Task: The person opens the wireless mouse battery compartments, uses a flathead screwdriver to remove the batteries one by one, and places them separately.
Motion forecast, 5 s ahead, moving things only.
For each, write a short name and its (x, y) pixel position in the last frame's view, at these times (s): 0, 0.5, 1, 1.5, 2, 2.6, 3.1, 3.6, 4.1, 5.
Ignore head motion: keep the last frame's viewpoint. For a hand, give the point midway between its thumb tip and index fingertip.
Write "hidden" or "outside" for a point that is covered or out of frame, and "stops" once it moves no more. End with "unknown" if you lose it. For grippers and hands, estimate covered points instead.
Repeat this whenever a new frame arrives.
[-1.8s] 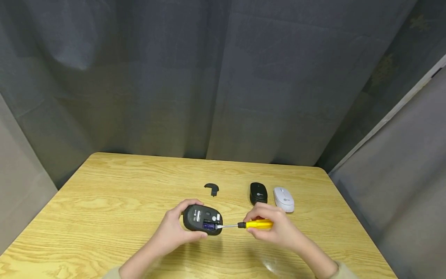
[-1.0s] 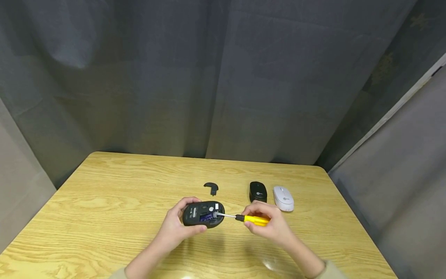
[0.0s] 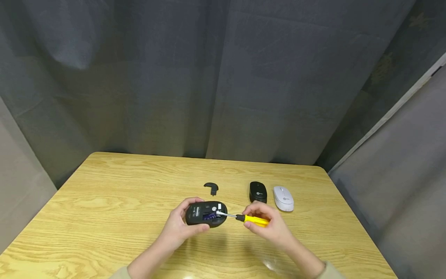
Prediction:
black wireless mouse: (206, 214) (199, 212) (195, 210) (194, 211) (196, 211) (195, 211) (196, 211) (197, 211) (198, 212) (200, 213)
yellow-handled flathead screwdriver: (245, 218) (250, 217) (260, 214) (265, 214) (267, 218) (268, 221) stops
dark blue battery: (211, 216) (204, 214) (200, 212) (199, 212) (201, 212) (201, 213) (201, 212) (203, 213) (203, 214) (207, 216)
left hand: (213, 211) (206, 209) (203, 208) (201, 207) (203, 208) (203, 208) (203, 207) (205, 208) (206, 208) (209, 210)
right hand: (250, 217) (256, 216) (265, 214) (269, 214) (271, 218) (273, 221) (274, 219) (274, 217) (270, 208) (254, 203)

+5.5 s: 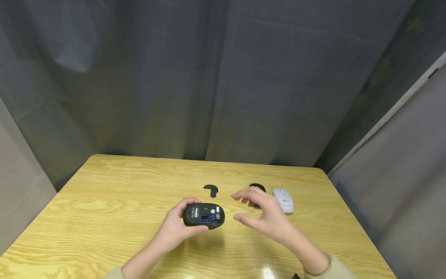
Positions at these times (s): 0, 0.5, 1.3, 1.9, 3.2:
black wireless mouse: (203, 215) (207, 218) (208, 219) (207, 216) (189, 189)
dark blue battery: (210, 219) (213, 221) (215, 222) (217, 217) (231, 187)
left hand: (212, 213) (215, 214) (217, 215) (216, 212) (198, 188)
right hand: (239, 206) (229, 215) (226, 220) (229, 214) (243, 185)

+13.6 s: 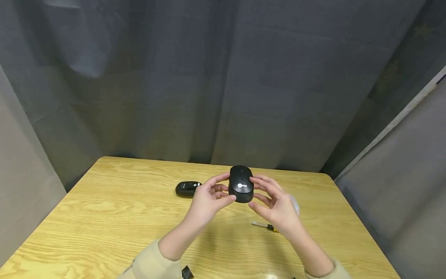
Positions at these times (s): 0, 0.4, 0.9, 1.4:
black wireless mouse: hidden (235, 194) (229, 206) (225, 214)

